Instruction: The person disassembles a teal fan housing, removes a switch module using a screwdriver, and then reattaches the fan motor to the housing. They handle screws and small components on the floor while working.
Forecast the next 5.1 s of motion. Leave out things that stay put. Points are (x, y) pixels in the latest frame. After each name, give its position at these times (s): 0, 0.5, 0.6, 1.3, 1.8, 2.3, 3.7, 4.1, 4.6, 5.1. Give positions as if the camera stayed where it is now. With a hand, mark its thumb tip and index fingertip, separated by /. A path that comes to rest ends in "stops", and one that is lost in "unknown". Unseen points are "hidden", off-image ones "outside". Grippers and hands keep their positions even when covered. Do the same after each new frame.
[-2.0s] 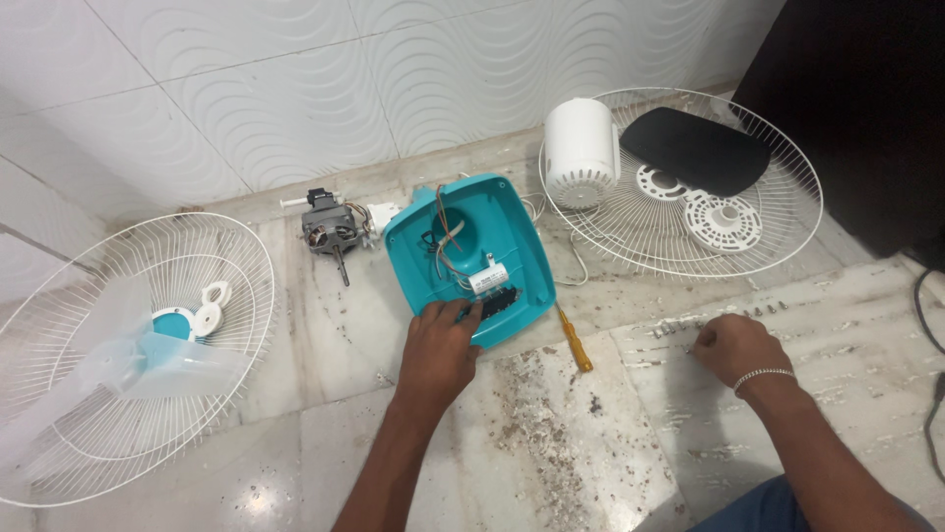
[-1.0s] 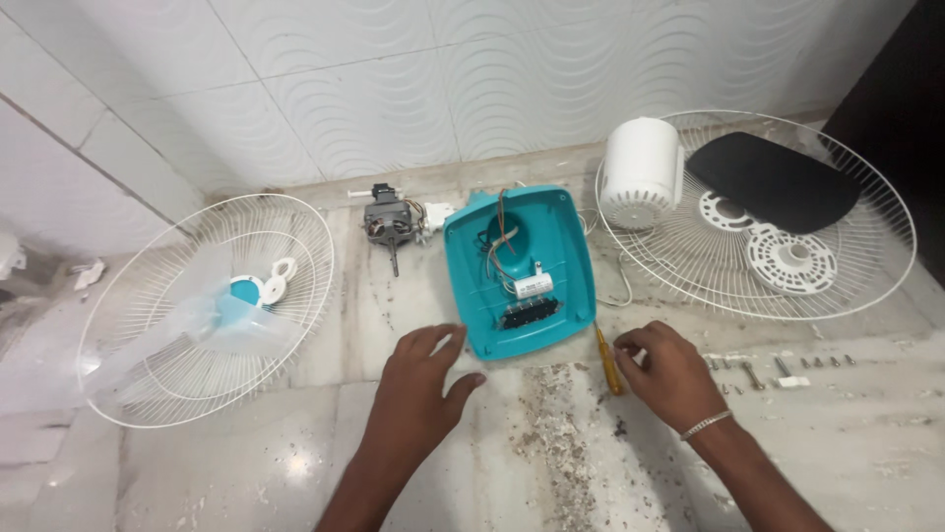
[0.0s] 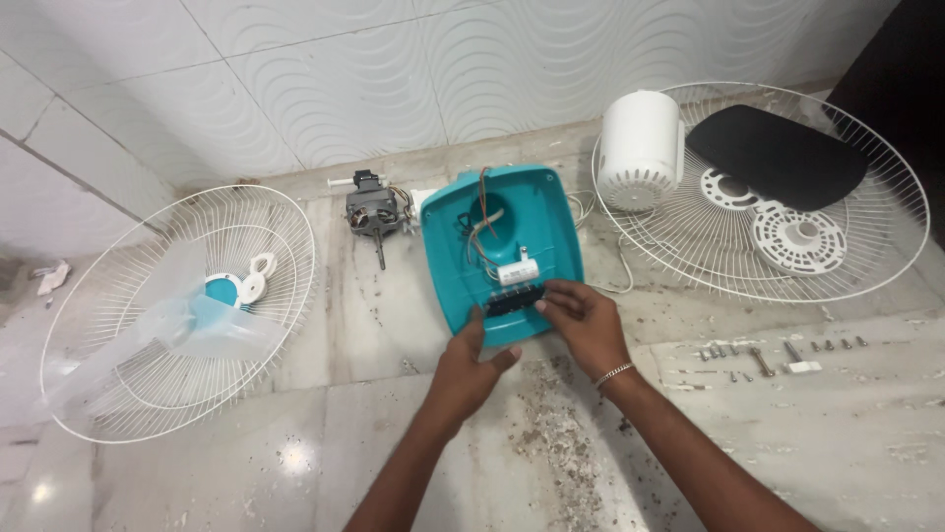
black switch module with white buttons: (515, 300) (515, 312) (520, 308) (536, 299) (545, 306) (534, 302) (528, 292) (551, 268) (615, 235) (661, 278)
left hand: (518, 349)/(474, 311) (502, 330)/(478, 310) (493, 318)/(484, 310) (498, 308)/(492, 298) (513, 312)/(501, 283) (504, 299)/(505, 290) (513, 306)/(505, 259) (486, 286)/(480, 252) (423, 259)/(418, 242) (465, 299)/(417, 256)
right hand: (542, 306)/(546, 284) (549, 323)/(552, 301) (556, 311)/(554, 294) (588, 303)/(585, 280) (589, 295)/(571, 299) (560, 312)/(553, 290) (566, 310)/(560, 279) (575, 293)/(581, 272) (637, 267)/(644, 250) (677, 295)/(694, 279)

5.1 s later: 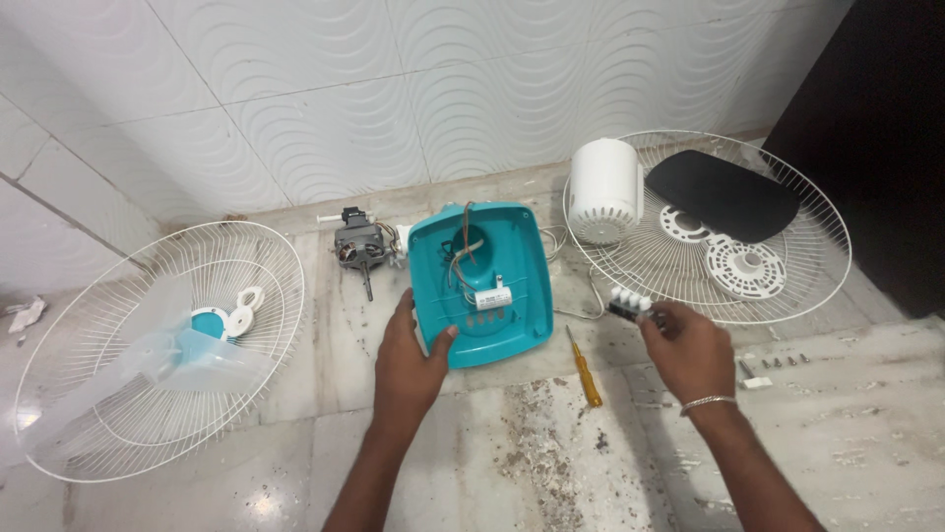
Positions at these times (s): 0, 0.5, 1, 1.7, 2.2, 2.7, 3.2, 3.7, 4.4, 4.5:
teal fan base housing: (480, 282) (479, 284) (480, 282) (476, 284) (476, 284) (499, 291) (466, 329) (467, 346) (499, 342) (501, 339)
black switch module with white buttons: (628, 306) (629, 329) stops
yellow-handled screwdriver: (583, 371) (583, 371) (583, 371) (583, 371) (583, 371) (583, 371) (584, 382) (616, 369) (570, 408) (557, 411)
left hand: (451, 328)/(405, 289) (450, 332)/(406, 289) (452, 332)/(406, 288) (444, 353)/(382, 296) (430, 335)/(372, 291) (439, 346)/(433, 320) (400, 378)/(393, 360) (416, 403)/(394, 371) (479, 419)/(478, 399) (486, 424)/(484, 400)
right hand: (643, 321)/(657, 306) (634, 346)/(649, 342) (644, 328)/(669, 315) (612, 343)/(612, 319) (585, 349)/(582, 330) (604, 350)/(600, 329) (581, 397)/(598, 370) (609, 376)/(608, 375) (552, 386)/(546, 349) (535, 394)/(548, 337)

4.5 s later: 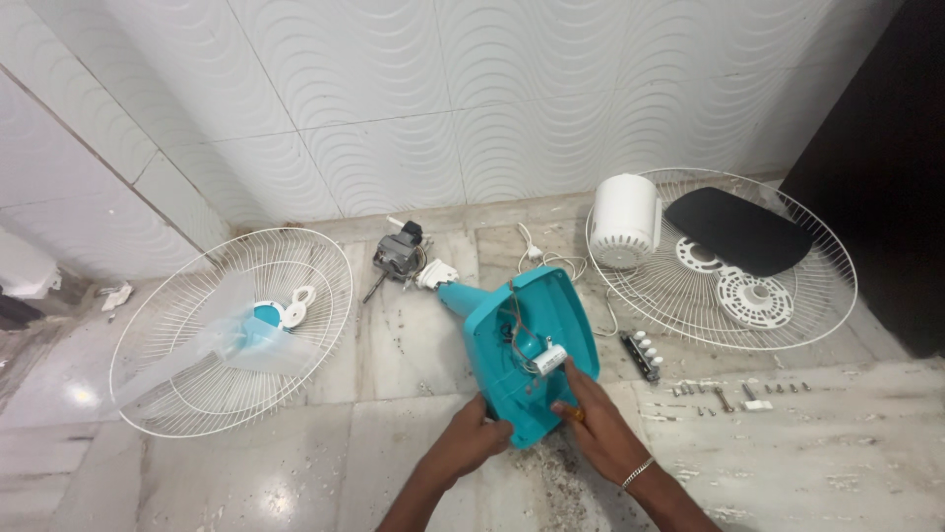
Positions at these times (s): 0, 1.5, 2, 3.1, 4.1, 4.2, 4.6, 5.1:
teal fan base housing: (526, 352) (536, 280) (537, 279) (528, 295) (541, 294) stops
yellow-handled screwdriver: (576, 412) (599, 348) (588, 348) (607, 360) (650, 361) (641, 373) (623, 410) (644, 425)
gray fan motor with white bracket: (397, 254) (397, 254) (397, 258) (379, 313) (387, 340) (388, 340) (388, 346) (382, 330)
left hand: (508, 427)/(506, 407) (450, 365)/(428, 335) (396, 315)/(374, 288) (384, 374)/(385, 381) (433, 370)/(413, 362) (439, 370)/(418, 361) (445, 370)/(426, 360) (435, 365)/(421, 309)
right hand: (554, 403)/(568, 352) (582, 345)/(579, 319) (575, 346)/(574, 309) (589, 355)/(587, 337) (638, 371)/(651, 368) (639, 387)/(649, 380) (631, 422)/(647, 399) (588, 353)/(606, 300)

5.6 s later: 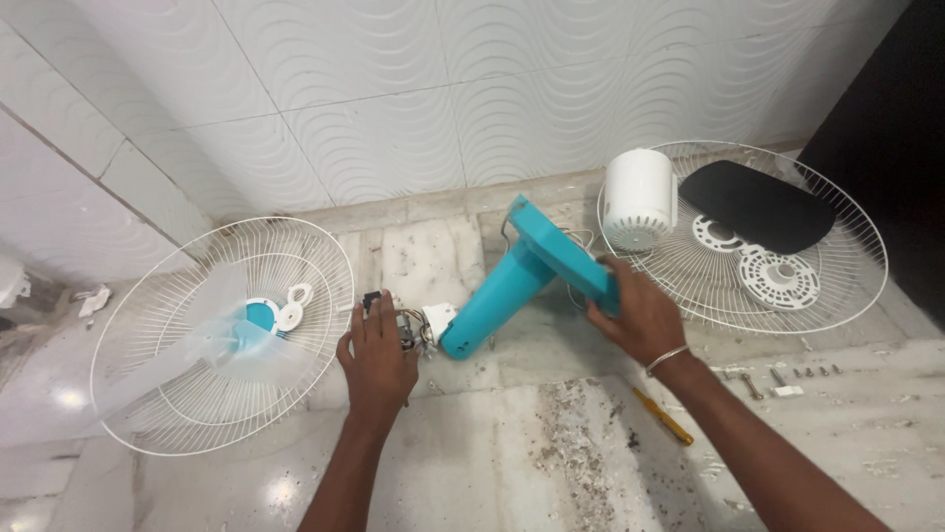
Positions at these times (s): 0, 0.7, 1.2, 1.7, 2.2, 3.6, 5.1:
teal fan base housing: (536, 263) (548, 242) (552, 241) (560, 238) (569, 238) (562, 242) (563, 243)
left hand: (417, 354)/(384, 296) (446, 339)/(417, 317) (434, 320)/(420, 323) (423, 319)/(417, 330) (436, 322)/(428, 332) (456, 329)/(442, 339) (453, 333)/(441, 337)
right hand: (588, 302)/(604, 258) (576, 262)/(591, 203) (580, 263)/(591, 202) (585, 258)/(598, 200) (592, 249)/(609, 197) (588, 260)/(602, 202) (588, 260)/(602, 203)

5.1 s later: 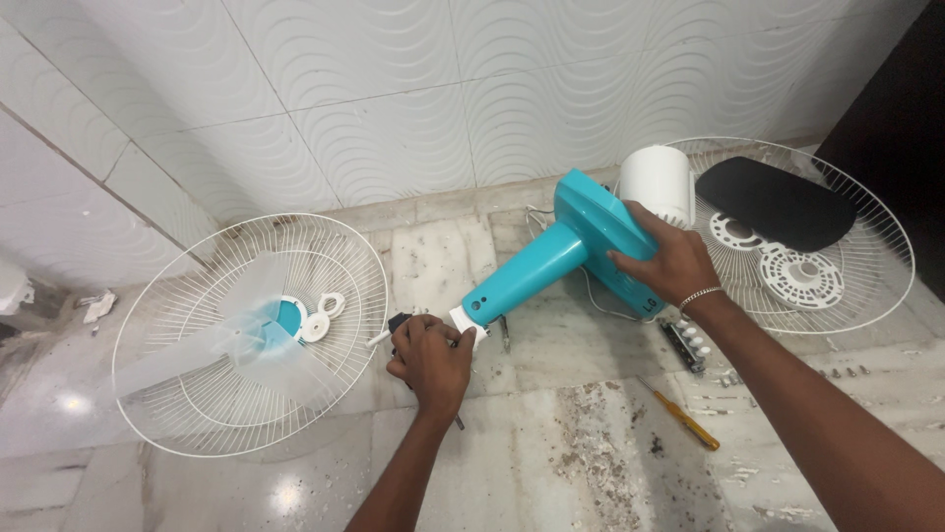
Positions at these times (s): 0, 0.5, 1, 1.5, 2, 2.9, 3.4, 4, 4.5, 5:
gray fan motor with white bracket: (415, 338) (415, 336) (415, 335) (412, 334) (415, 335) (416, 336) (414, 334) (435, 355) stops
long metal bolt: hidden hidden hidden hidden (779, 385) (766, 379) (764, 380) (766, 360) (636, 343) (599, 351)
left hand: (474, 336)/(461, 341) (474, 337)/(461, 344) (473, 333)/(461, 340) (470, 332)/(459, 338) (470, 333)/(457, 340) (475, 335)/(459, 340) (477, 331)/(460, 341) (468, 321)/(437, 304) (526, 347)/(497, 323) (592, 363)/(583, 325)
right hand: (613, 260)/(627, 201) (604, 262)/(626, 198) (633, 257)/(660, 204) (757, 331)/(772, 303) (807, 328)/(811, 315) (763, 379)/(778, 377) (760, 382)/(779, 382) (763, 361)/(779, 361) (639, 352)/(637, 346) (614, 355)/(604, 355)

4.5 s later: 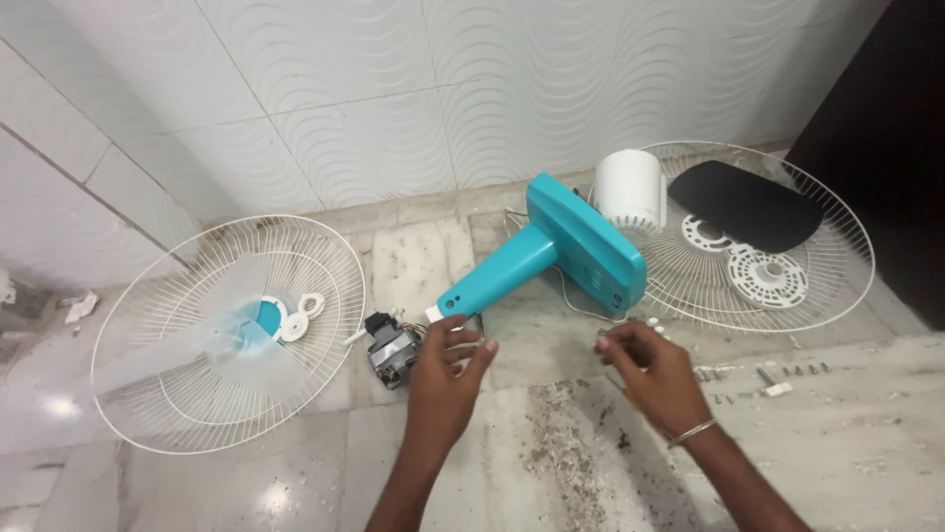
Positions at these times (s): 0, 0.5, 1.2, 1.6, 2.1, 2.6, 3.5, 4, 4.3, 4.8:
long metal bolt: (602, 341) (567, 350) (560, 361) (559, 354) (560, 358) (559, 357) (562, 359) (582, 342) (617, 317) (598, 327)
left hand: (492, 345)/(466, 322) (554, 360)/(547, 324) (556, 363)/(556, 355) (545, 346)/(544, 366) (545, 356)/(542, 363) (550, 355)/(543, 344) (555, 356)/(548, 357) (535, 347)/(534, 359) (548, 390)/(544, 383) (551, 415)/(548, 396)
right hand: (604, 350)/(603, 345) (580, 354)/(571, 353) (582, 353)/(569, 361) (582, 359)/(571, 355) (580, 363)/(568, 354) (580, 365)/(570, 352) (578, 368)/(573, 356) (597, 350)/(596, 339) (632, 333)/(631, 320) (614, 340)/(612, 328)

